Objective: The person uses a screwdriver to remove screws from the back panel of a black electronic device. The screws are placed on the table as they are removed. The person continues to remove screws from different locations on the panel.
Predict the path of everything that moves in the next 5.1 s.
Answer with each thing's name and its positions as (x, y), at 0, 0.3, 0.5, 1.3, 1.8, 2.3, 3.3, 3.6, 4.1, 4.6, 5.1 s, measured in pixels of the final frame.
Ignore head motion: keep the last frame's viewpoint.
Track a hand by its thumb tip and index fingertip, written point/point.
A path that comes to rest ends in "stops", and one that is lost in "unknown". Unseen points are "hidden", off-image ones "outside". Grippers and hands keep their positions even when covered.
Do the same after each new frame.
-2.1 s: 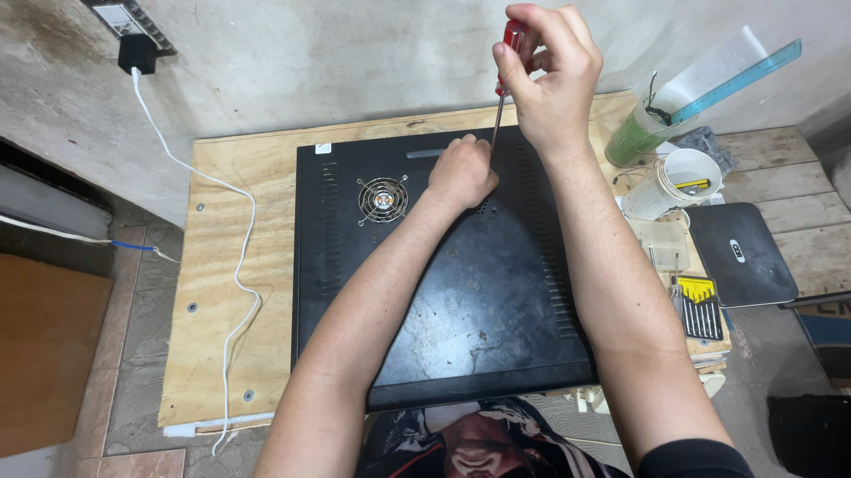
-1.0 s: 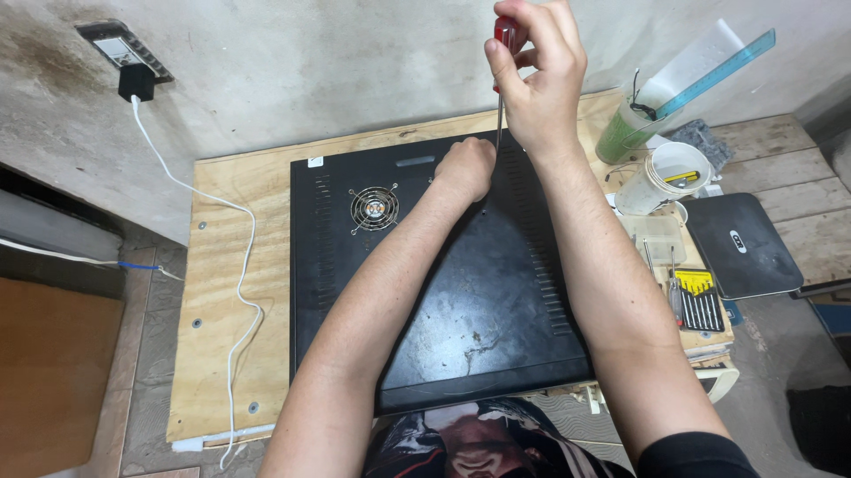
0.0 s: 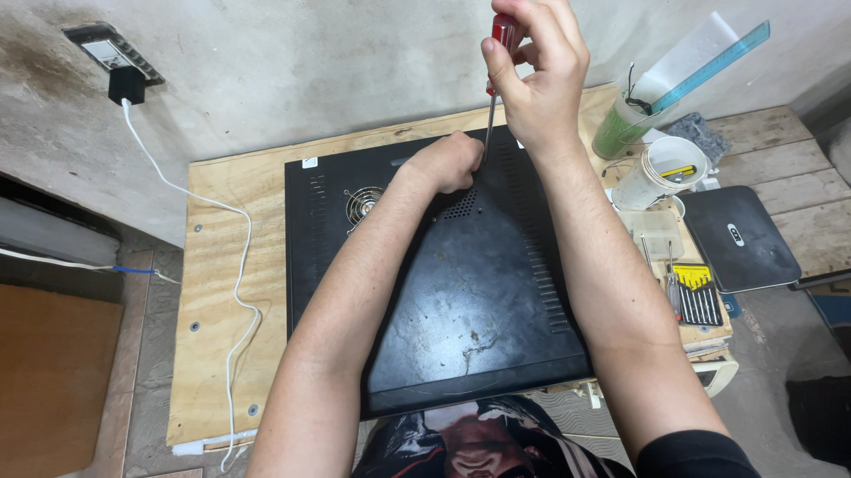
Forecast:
red-handled screwdriver: (493, 90) (490, 93) (489, 95) (495, 86) hidden hidden hidden hidden (603, 259) (606, 174) (418, 147)
small metal screw: hidden hidden hidden hidden (500, 141) (594, 220) hidden hidden hidden hidden hidden
left hand: (461, 175)/(470, 173) (469, 172)/(469, 169) (468, 172)/(470, 167) (473, 165)/(464, 164) (499, 133)/(491, 149) (594, 219)/(597, 222) (506, 190)/(509, 197) (424, 154)/(433, 163) (400, 167)/(407, 176) (415, 180)/(420, 178) (429, 198)/(428, 190)
right hand: (488, 34)/(493, 10) (484, 35)/(490, 12) (488, 35)/(492, 10) (503, 24)/outside (521, 131)/(511, 101) (596, 227)/(596, 215) (588, 307)/(583, 309) (590, 306)/(582, 307) (610, 293)/(600, 266) (611, 114)/(597, 108) (390, 96)/(379, 106)

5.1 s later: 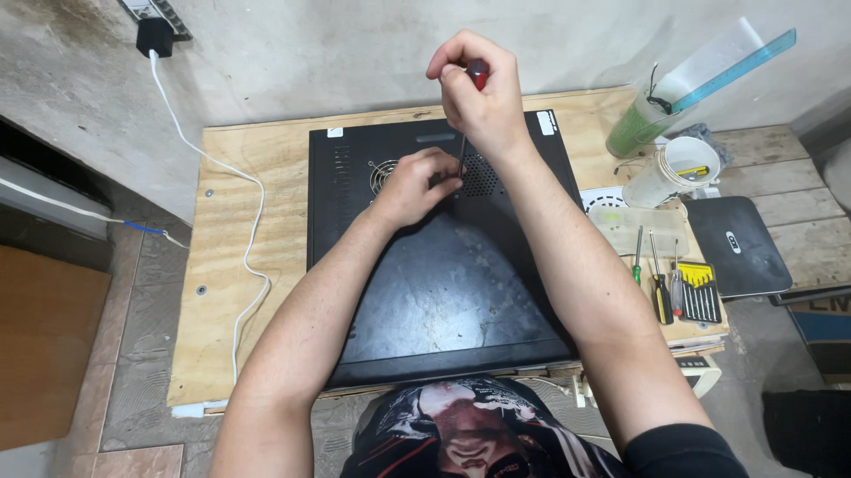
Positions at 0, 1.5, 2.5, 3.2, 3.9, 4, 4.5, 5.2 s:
red-handled screwdriver: (468, 122) (458, 127) (453, 125) (452, 128) (452, 131) (451, 131) (455, 129) (458, 130)
left hand: (460, 180)/(460, 172) (454, 184)/(455, 183) (459, 177)/(444, 181) (458, 177)/(458, 175) (457, 172)/(453, 170) (456, 173)/(451, 171) (455, 168)/(462, 160) (457, 169)/(459, 166)
right hand: (447, 69)/(435, 77) (446, 72)/(423, 87) (433, 102)/(475, 123) (438, 123)/(468, 115) (443, 101)/(471, 96) (446, 97)/(472, 96) (470, 101)/(442, 75) (460, 92)/(447, 71)

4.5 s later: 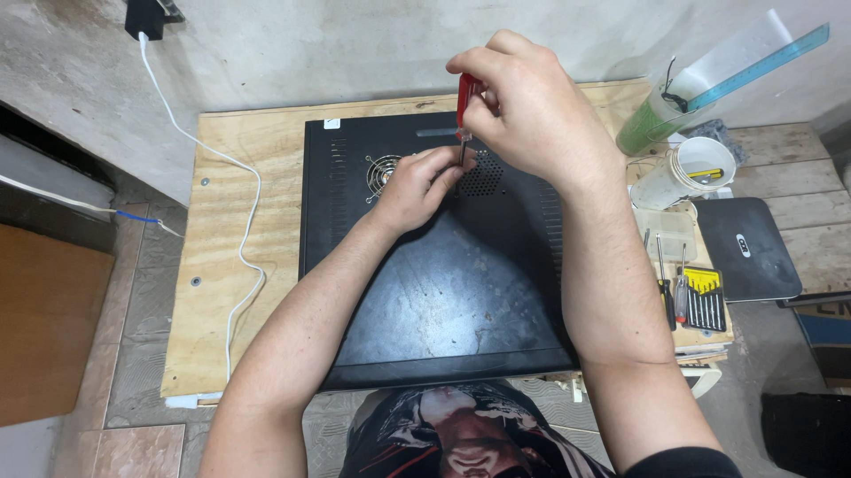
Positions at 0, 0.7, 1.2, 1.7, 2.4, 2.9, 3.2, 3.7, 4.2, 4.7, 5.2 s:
right hand: (481, 102)/(452, 73) (471, 93)/(458, 69) (463, 97)/(486, 93) (456, 99)/(484, 93) (459, 95)/(477, 92) (447, 96)/(480, 90) (459, 79)/(497, 95) (469, 88)/(481, 90) (469, 82)/(479, 65) (483, 85)/(464, 63) (469, 76)/(482, 59)

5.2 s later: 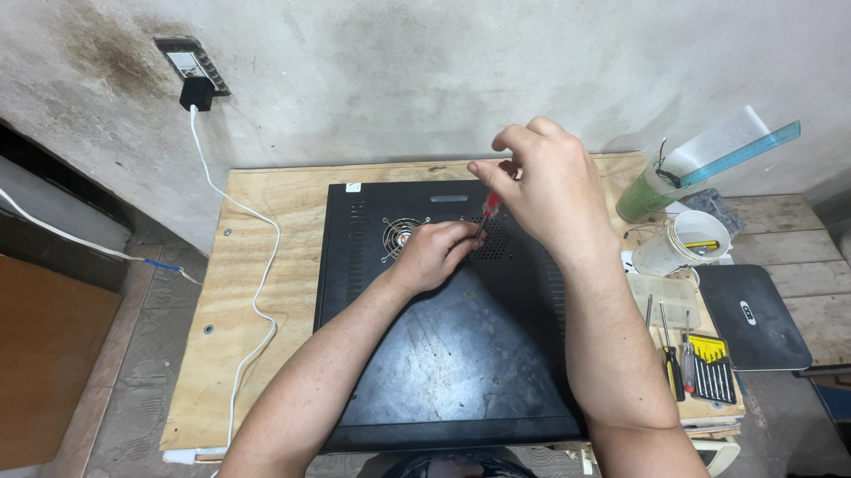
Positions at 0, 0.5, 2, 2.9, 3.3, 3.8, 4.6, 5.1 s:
right hand: (480, 161)/(492, 147) (492, 172)/(485, 156) (485, 163)/(486, 151) (485, 172)/(488, 160) (498, 177)/(482, 159) (485, 166)/(496, 149) (500, 165)/(482, 150) (491, 174)/(480, 156)

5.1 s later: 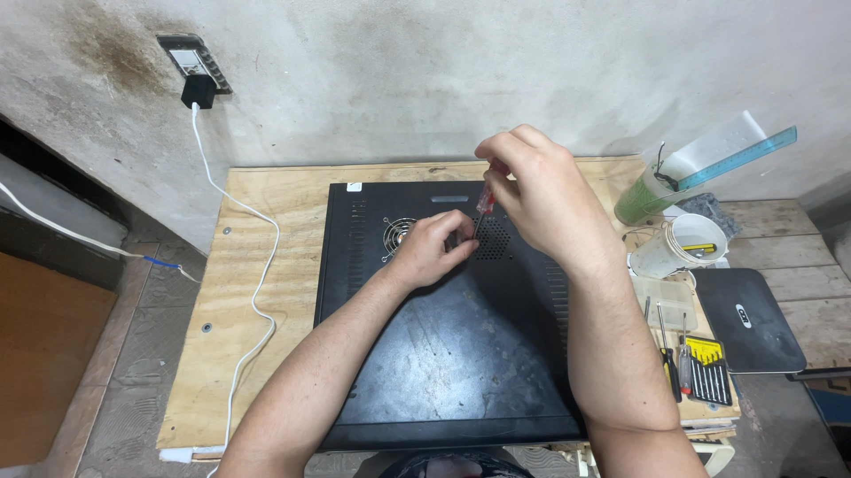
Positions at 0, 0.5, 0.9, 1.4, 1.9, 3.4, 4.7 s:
red-handled screwdriver: (485, 204) (484, 205) (484, 208) (483, 206) (486, 205) (505, 194) (501, 196)
left hand: (473, 244)/(472, 234) (475, 243)/(476, 235) (475, 243)/(473, 236) (476, 241)/(472, 236) (477, 244)/(474, 235) (470, 255)/(465, 252) (470, 255)/(463, 252)
right hand: (492, 174)/(482, 156) (489, 170)/(488, 149) (486, 175)/(483, 161) (485, 175)/(482, 159) (489, 171)/(486, 156) (514, 152)/(511, 142) (505, 159)/(505, 149)

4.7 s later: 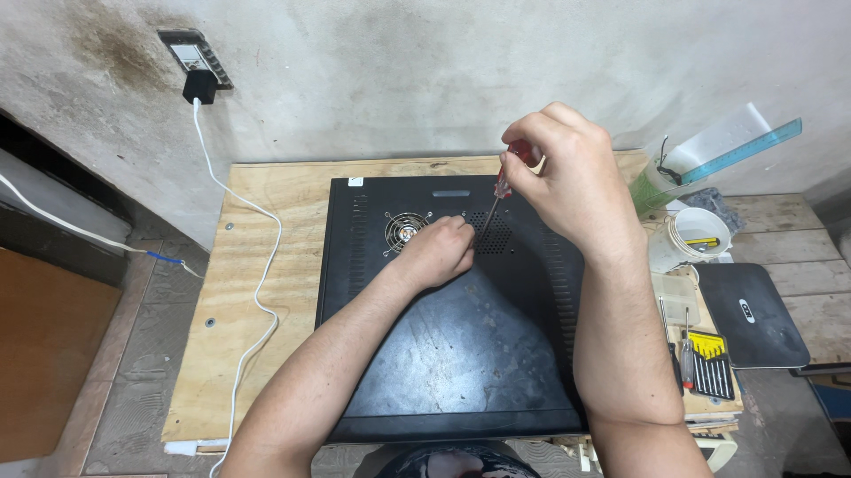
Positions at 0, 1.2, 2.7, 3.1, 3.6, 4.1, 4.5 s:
red-handled screwdriver: (501, 190) (507, 269) (615, 372) (693, 349) (645, 233) (484, 188) (479, 171)
left hand: (471, 250)/(464, 247) (507, 261)/(512, 265) (516, 280)/(525, 287) (485, 228)/(495, 231) (444, 207)/(452, 206) (462, 220)/(475, 209) (463, 208)/(471, 199)
right hand: (506, 152)/(506, 142) (497, 286)/(499, 271) (605, 372)/(607, 367) (679, 342)/(685, 328) (646, 175)/(650, 180) (474, 133)/(479, 135) (474, 115)/(464, 121)

